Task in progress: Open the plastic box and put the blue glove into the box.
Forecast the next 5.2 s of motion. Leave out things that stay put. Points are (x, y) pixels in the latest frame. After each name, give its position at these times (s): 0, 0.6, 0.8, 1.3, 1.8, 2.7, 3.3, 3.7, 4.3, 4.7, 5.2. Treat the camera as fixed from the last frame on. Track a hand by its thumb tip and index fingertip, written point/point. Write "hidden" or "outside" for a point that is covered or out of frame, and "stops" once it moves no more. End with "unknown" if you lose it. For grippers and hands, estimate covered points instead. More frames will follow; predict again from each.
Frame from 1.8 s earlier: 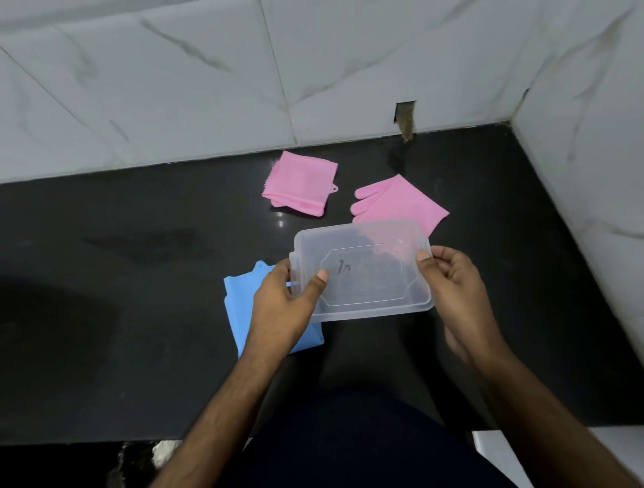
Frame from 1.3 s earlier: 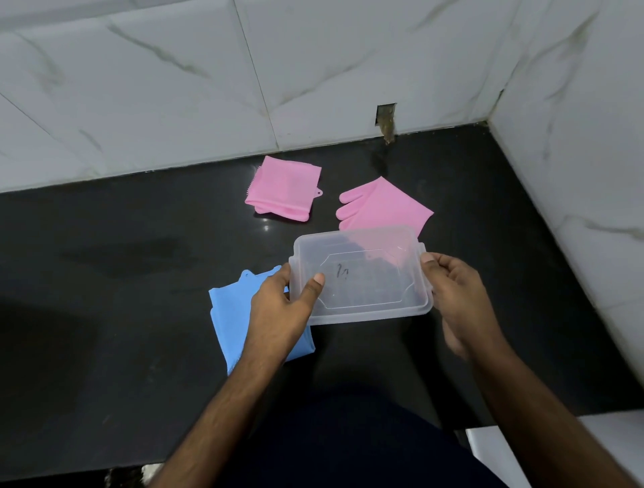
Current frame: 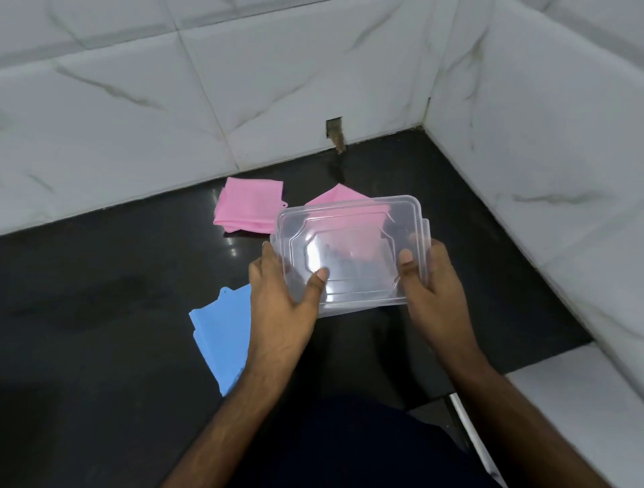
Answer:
clear plastic lid: (352, 253) (492, 242) (487, 263) (461, 267) (453, 250) stops
folded blue glove: (227, 334) (227, 334) (227, 334) (227, 334) (227, 334) (227, 334) (227, 334) (244, 328) (238, 338) (230, 362) (236, 362)
left hand: (324, 269)/(279, 236) (516, 291)/(493, 235) (512, 282)/(476, 234) (466, 300)/(454, 283) (466, 281)/(471, 270) (291, 324)/(296, 319) (222, 358)/(222, 346) (246, 388)/(236, 354) (232, 396)/(226, 395) (240, 420)/(234, 402) (162, 361)/(221, 339)
right hand: (406, 252)/(405, 243) (543, 290)/(549, 276) (513, 308)/(515, 279) (474, 313)/(456, 290) (465, 291)/(447, 277) (317, 339)/(305, 321) (245, 372)/(237, 355) (253, 382)/(252, 360) (252, 376)/(254, 383) (240, 376)/(232, 362) (228, 344)/(215, 345)

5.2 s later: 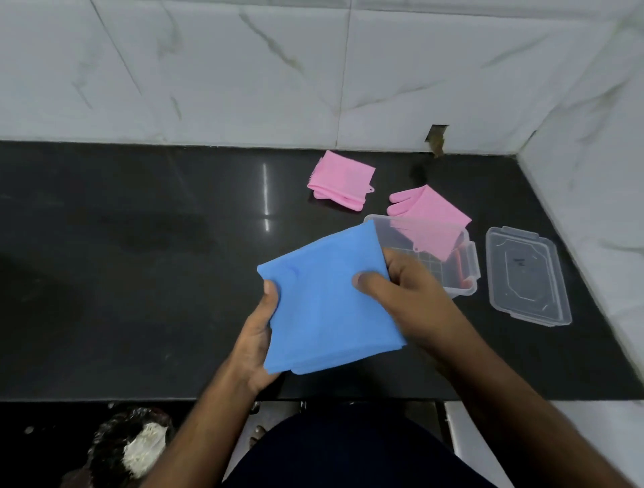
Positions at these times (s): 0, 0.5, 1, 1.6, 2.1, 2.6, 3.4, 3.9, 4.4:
folded blue glove: (330, 300) (388, 275) (418, 234) (417, 253) (413, 261) (407, 261) (407, 261) (407, 263) (415, 262)
left hand: (283, 275)/(318, 279) (362, 235)/(371, 249) (406, 200)/(406, 205) (408, 214)/(404, 223) (399, 219)/(397, 230) (397, 220)/(388, 235) (397, 220)/(394, 237) (402, 220)/(392, 236) (406, 220)/(392, 235)
right hand: (357, 274)/(345, 272) (434, 252)/(439, 234) (462, 221)/(476, 201) (460, 217)/(453, 227) (448, 222)/(457, 246) (438, 228)/(454, 216) (432, 245)/(430, 236) (427, 257)/(437, 237) (419, 271)/(422, 237)

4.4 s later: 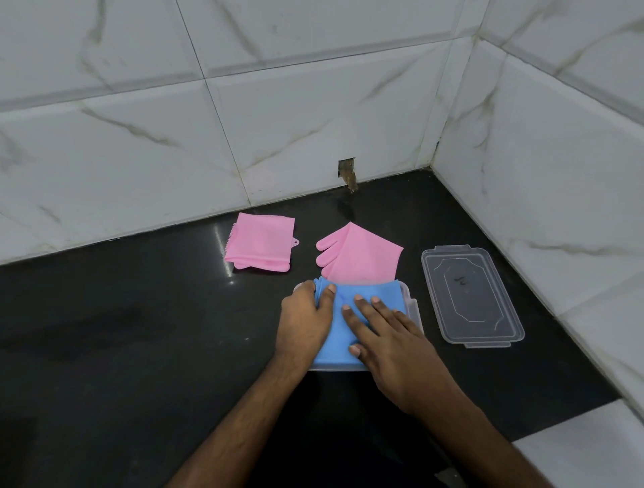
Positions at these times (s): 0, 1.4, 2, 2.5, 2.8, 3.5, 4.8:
clear plastic box: (359, 332) (334, 328) (333, 327) (334, 327) (337, 326) (336, 329) (335, 341)
folded blue glove: (352, 321) (338, 326) (334, 324) (333, 327) (334, 327) (338, 331) (339, 340)
left hand: (328, 281)/(319, 299) (320, 303)/(310, 296) (303, 306)/(299, 296) (307, 296)/(310, 281) (316, 345)/(324, 296) (316, 352)/(313, 296) (338, 385)/(325, 371)
right hand: (352, 341)/(347, 299) (352, 354)/(352, 294) (362, 340)/(365, 293) (359, 344)/(358, 294) (358, 344)/(357, 291) (372, 345)/(362, 298) (362, 336)/(362, 313)

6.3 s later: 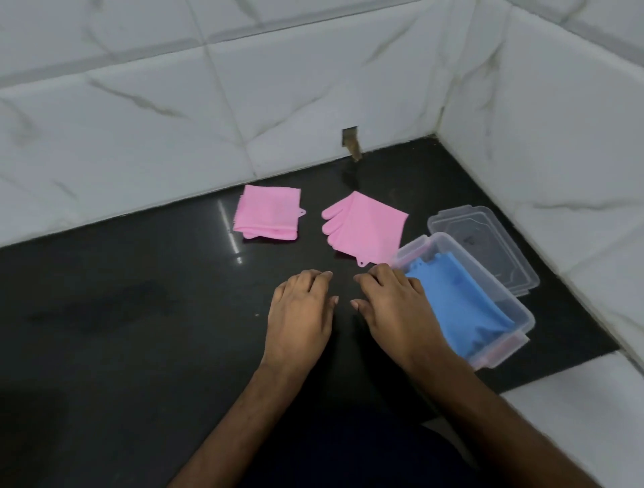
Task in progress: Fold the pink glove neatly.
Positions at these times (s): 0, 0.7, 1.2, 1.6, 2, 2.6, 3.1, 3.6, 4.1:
pink silicone glove: (365, 227) (365, 227) (354, 214) (303, 235) (284, 249) (243, 286) (196, 258) (254, 324) (273, 357)
left hand: (333, 295)/(328, 270) (321, 294)/(312, 270) (313, 269)/(313, 262) (320, 259)/(296, 230) (266, 251)/(268, 225) (192, 213)/(196, 213) (187, 293)/(190, 288) (262, 389)/(245, 411) (270, 349)/(271, 329)
right hand: (354, 296)/(355, 274) (335, 292)/(344, 256) (317, 260)/(334, 225) (302, 228)/(303, 197) (299, 230)/(306, 182) (226, 187)/(234, 188) (228, 260)/(226, 261) (282, 376)/(282, 377) (282, 356)/(282, 349)

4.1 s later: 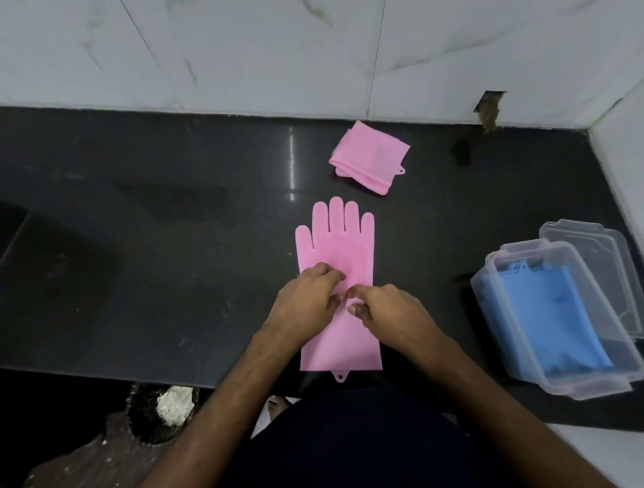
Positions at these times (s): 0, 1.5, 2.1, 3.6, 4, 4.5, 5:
pink silicone glove: (369, 157) (390, 162) (433, 124) (343, 271) (348, 272) (383, 239) (363, 261)
left hand: (339, 291)/(342, 272) (368, 150)/(385, 143) (451, 57)/(438, 72) (323, 289)/(325, 300) (340, 253)/(333, 280) (332, 215)/(386, 225) (344, 241)/(355, 276)
right hand: (348, 302)/(347, 295) (382, 150)/(388, 122) (491, 115)/(471, 114) (363, 277)/(365, 302) (407, 255)/(360, 270) (336, 269)/(354, 287) (369, 311)/(345, 314)

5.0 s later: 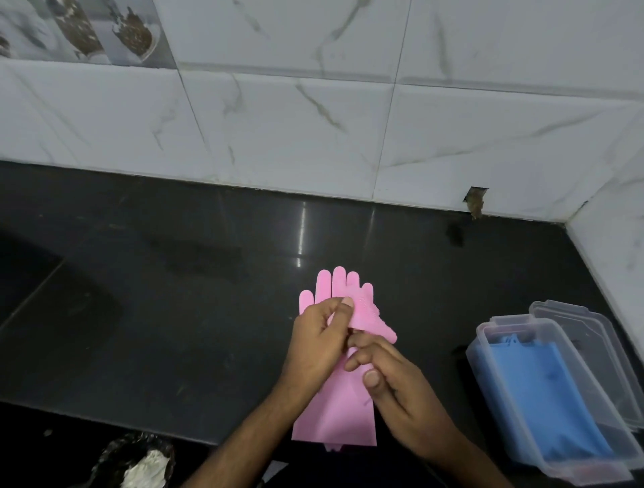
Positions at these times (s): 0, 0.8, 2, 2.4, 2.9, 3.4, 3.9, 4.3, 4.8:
pink silicone glove: (362, 317) (368, 364) (352, 362) (340, 338) (341, 343) (337, 340) (336, 346) stops
left hand: (346, 298)/(354, 331) (353, 322)/(370, 317) (325, 305)/(354, 314) (327, 311)/(328, 299) (327, 316)/(336, 300) (322, 302)/(314, 302) (321, 316)/(309, 302) (319, 341)/(300, 334) (311, 359)/(297, 345)
right hand: (365, 361)/(344, 364) (396, 335)/(382, 303) (369, 326)/(371, 299) (356, 304)/(359, 289) (362, 325)/(365, 317) (368, 314)/(369, 318) (362, 328)/(375, 326) (368, 356)/(374, 342) (354, 380)/(365, 364)

